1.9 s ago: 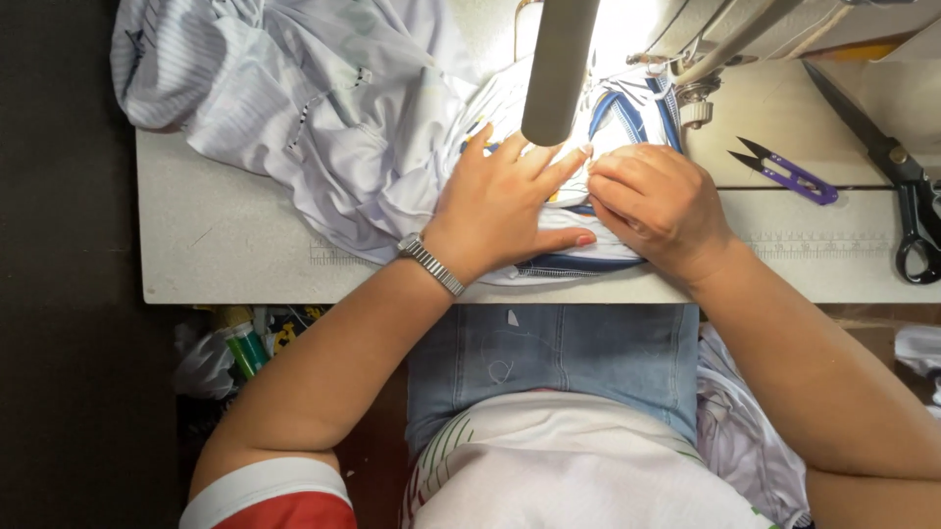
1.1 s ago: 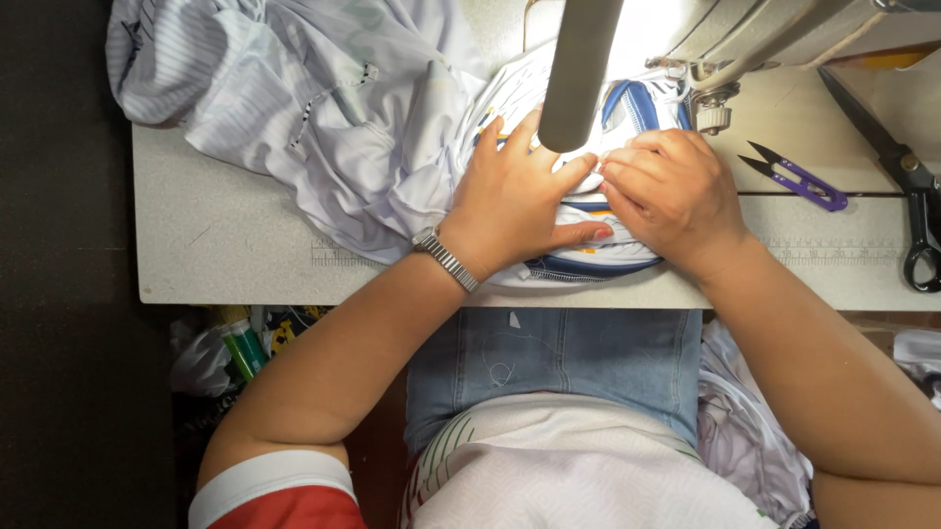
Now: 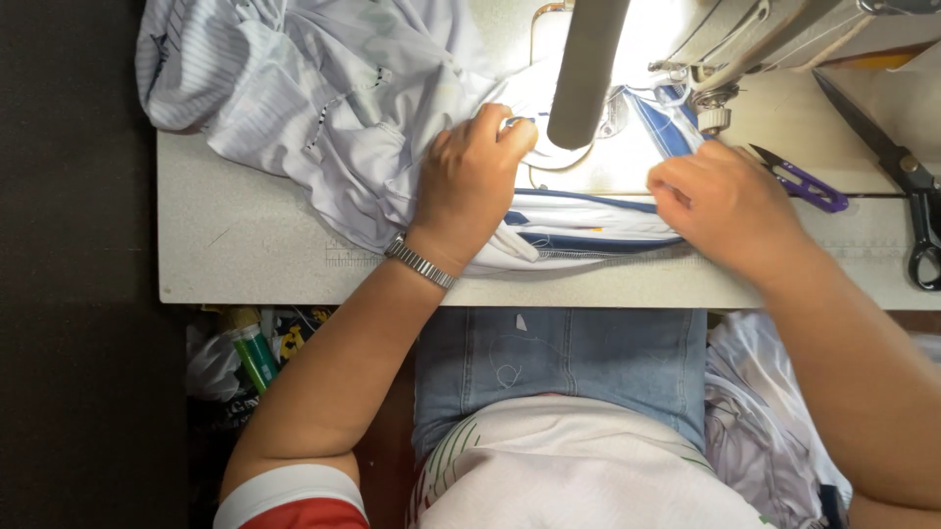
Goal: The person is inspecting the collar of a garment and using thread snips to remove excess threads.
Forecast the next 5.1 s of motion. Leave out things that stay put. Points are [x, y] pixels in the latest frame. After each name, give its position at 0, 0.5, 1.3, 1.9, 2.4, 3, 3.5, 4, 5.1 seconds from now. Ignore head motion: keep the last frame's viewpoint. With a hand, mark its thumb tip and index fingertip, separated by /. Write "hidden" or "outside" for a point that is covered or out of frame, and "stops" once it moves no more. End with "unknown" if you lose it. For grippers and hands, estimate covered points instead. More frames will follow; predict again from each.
white jersey with blue trim: [390, 125] [396, 128] [394, 121] [397, 123] [397, 127] [397, 129] [394, 128] [369, 132] [398, 126]
left hand: [488, 148]/[513, 150] [549, 185]/[548, 185] [558, 173]/[538, 159] [599, 234]/[620, 159] [613, 252]/[608, 168] [609, 238]/[598, 166] [603, 188]/[595, 141] [487, 158]/[491, 142] [522, 181]/[551, 170]
right hand: [681, 195]/[674, 211] [648, 174]/[644, 166] [603, 138]/[603, 133] [594, 193]/[602, 193] [600, 211]/[608, 211] [599, 187]/[605, 184] [611, 145]/[614, 155] [634, 266]/[641, 269] [571, 142]/[592, 149]

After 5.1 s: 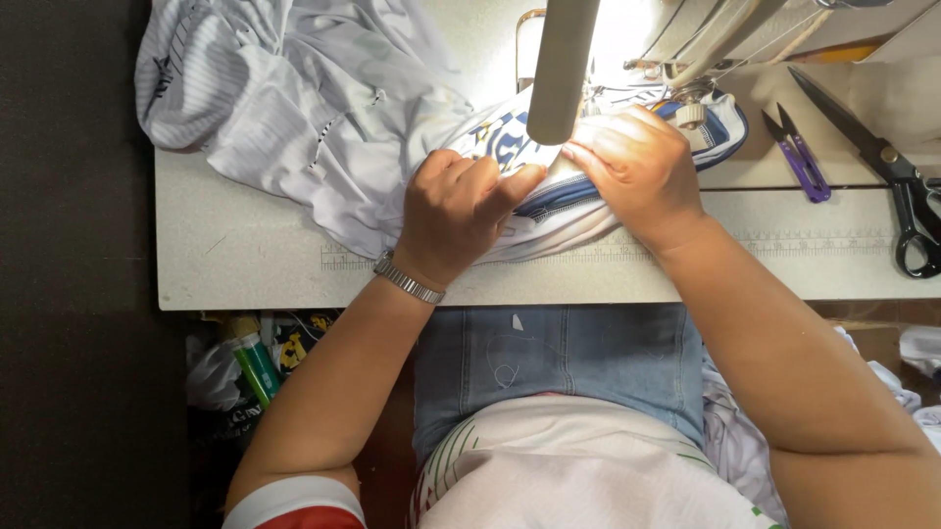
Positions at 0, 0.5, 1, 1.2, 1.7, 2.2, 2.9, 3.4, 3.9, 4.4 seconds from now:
white jersey with blue trim: [390, 129] [388, 132] [389, 134] [389, 131] [389, 131] [390, 134] [400, 140] stops
left hand: [511, 179]/[538, 167] [593, 246]/[596, 146] [603, 246]/[599, 164] [595, 257]/[588, 177] [604, 221]/[590, 142] [561, 231]/[545, 216] [487, 204]/[506, 191] [514, 193]/[511, 176] [538, 198]/[544, 183] [607, 258]/[595, 165]
right hand: [558, 141]/[578, 147] [577, 187]/[576, 186] [594, 197]/[599, 194] [590, 203]/[596, 196] [608, 156]/[606, 166] [615, 186]/[622, 187] [632, 198]/[637, 202] [556, 149]/[565, 144] [559, 153]/[566, 155] [590, 202]/[592, 202]

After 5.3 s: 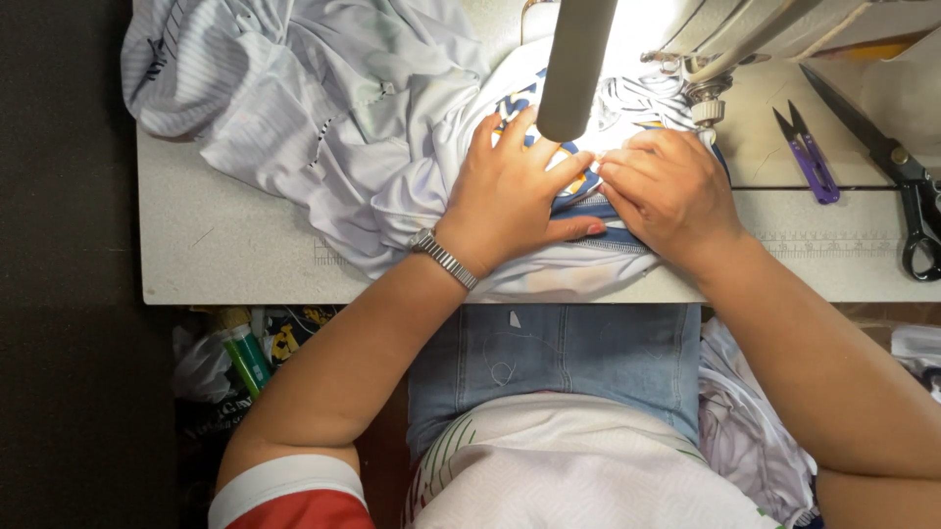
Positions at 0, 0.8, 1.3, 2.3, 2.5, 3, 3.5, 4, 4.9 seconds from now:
left hand: [603, 227]/[585, 158] [549, 180]/[545, 188] [620, 213]/[624, 178] [602, 217]/[592, 150] [600, 213]/[592, 144] [595, 192]/[592, 132] [614, 185]/[608, 175] [620, 233]/[595, 163] [600, 204]/[595, 128]
right hand: [594, 173]/[597, 169] [648, 264]/[652, 250] [592, 184]/[600, 189] [607, 171]/[606, 165] [607, 163]/[606, 158] [614, 137]/[600, 132] [588, 175]/[606, 172] [601, 187]/[604, 182] [618, 146]/[600, 138]

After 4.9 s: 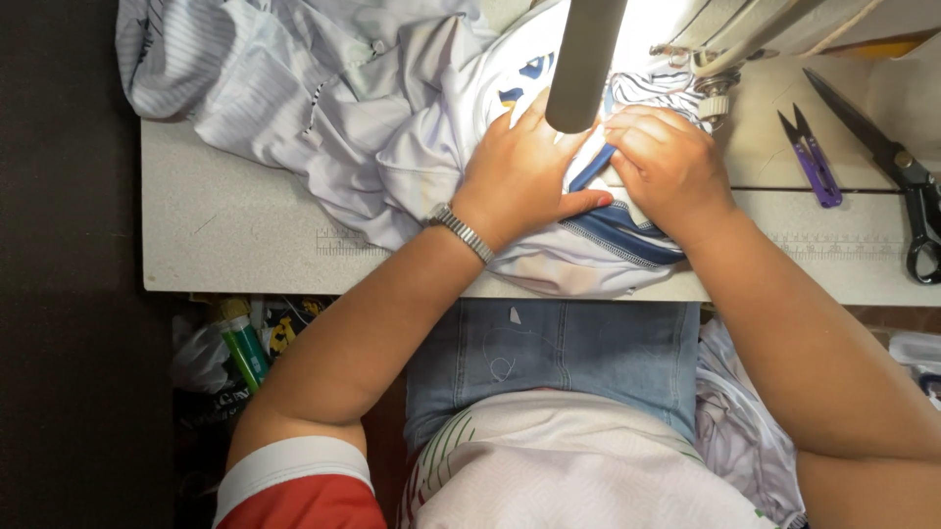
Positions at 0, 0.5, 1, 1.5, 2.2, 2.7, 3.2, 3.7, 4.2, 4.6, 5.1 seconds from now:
white jersey with blue trim: [415, 118] [422, 116] [422, 105] [423, 111] [429, 108] [437, 127] [443, 127] [442, 125] [436, 115] stops
left hand: [605, 201]/[602, 124] [580, 238]/[552, 164] [628, 239]/[624, 135] [614, 248]/[598, 170] [611, 254]/[615, 198] [604, 224]/[626, 195] [616, 295]/[606, 209] [616, 264]/[599, 190] [611, 206]/[593, 144] [615, 253]/[603, 167] [610, 251]/[604, 181]
right hand: [624, 143]/[606, 134] [594, 174]/[593, 169] [596, 210]/[598, 198] [601, 191]/[600, 185] [671, 130]/[652, 119] [625, 208]/[631, 199] [608, 255]/[607, 250] [601, 215]/[608, 214] [615, 163]/[605, 154] [607, 203]/[605, 198] [611, 211]/[613, 209]

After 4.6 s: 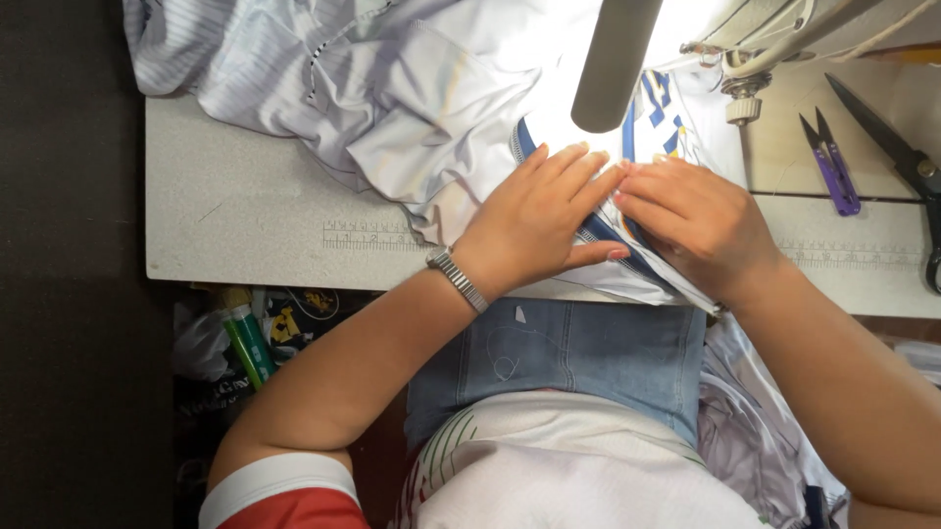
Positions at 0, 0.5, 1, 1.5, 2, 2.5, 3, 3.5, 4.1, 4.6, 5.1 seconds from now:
white jersey with blue trim: [453, 110] [455, 109] [454, 101] [454, 93] [452, 93] [449, 86] [465, 95] [471, 93] [474, 93] [470, 86] [491, 91]
left hand: [629, 255]/[620, 167] [623, 253]/[619, 182] [619, 246]/[617, 174] [652, 253]/[624, 187] [631, 274]/[613, 195] [630, 209]/[610, 138] [587, 257]/[553, 227] [651, 266]/[636, 161] [630, 264]/[610, 185] [623, 215]/[607, 147] [559, 256]/[565, 245]
right hand: [624, 204]/[621, 199] [626, 213]/[629, 211] [629, 182]/[622, 180] [610, 235]/[607, 232] [621, 222]/[624, 217] [620, 161]/[620, 157] [668, 307]/[685, 306] [634, 208]/[617, 212] [619, 206]/[617, 201] [616, 167]/[615, 162] [693, 253]/[713, 253]

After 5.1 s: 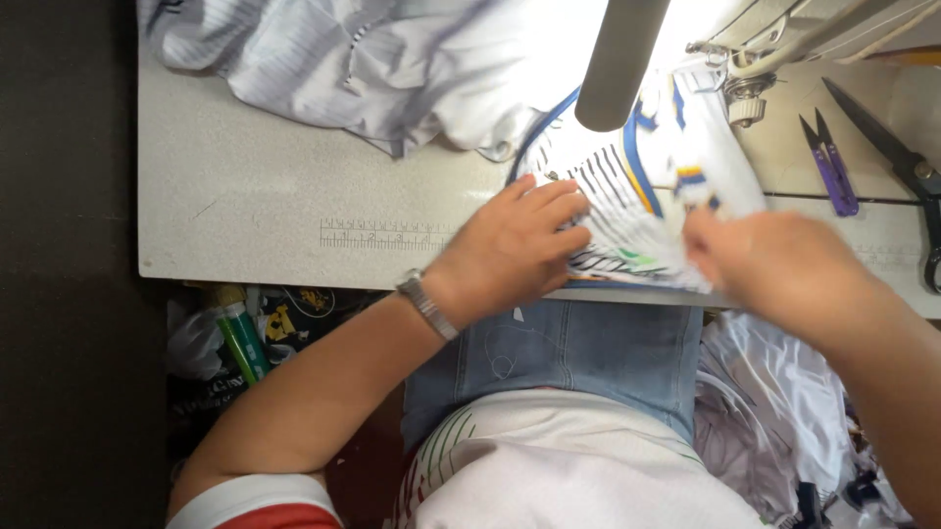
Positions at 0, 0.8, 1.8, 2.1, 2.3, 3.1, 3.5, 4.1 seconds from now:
white jersey with blue trim: [493, 88] [512, 68] [516, 82] [517, 77] [513, 76] [547, 81] stops
left hand: [560, 256]/[567, 245] [594, 217]/[582, 85] [635, 219]/[613, 143] [635, 206]/[618, 128] [629, 196]/[618, 116] [602, 264]/[609, 188] [611, 269]/[618, 174] [618, 244]/[608, 164]
right hand: [694, 254]/[713, 253] [623, 184]/[618, 176] [623, 165]/[623, 162] [636, 148]/[625, 142] [637, 139]/[623, 133] [760, 122]/[795, 112] [632, 205]/[626, 189] [630, 186]/[624, 167]

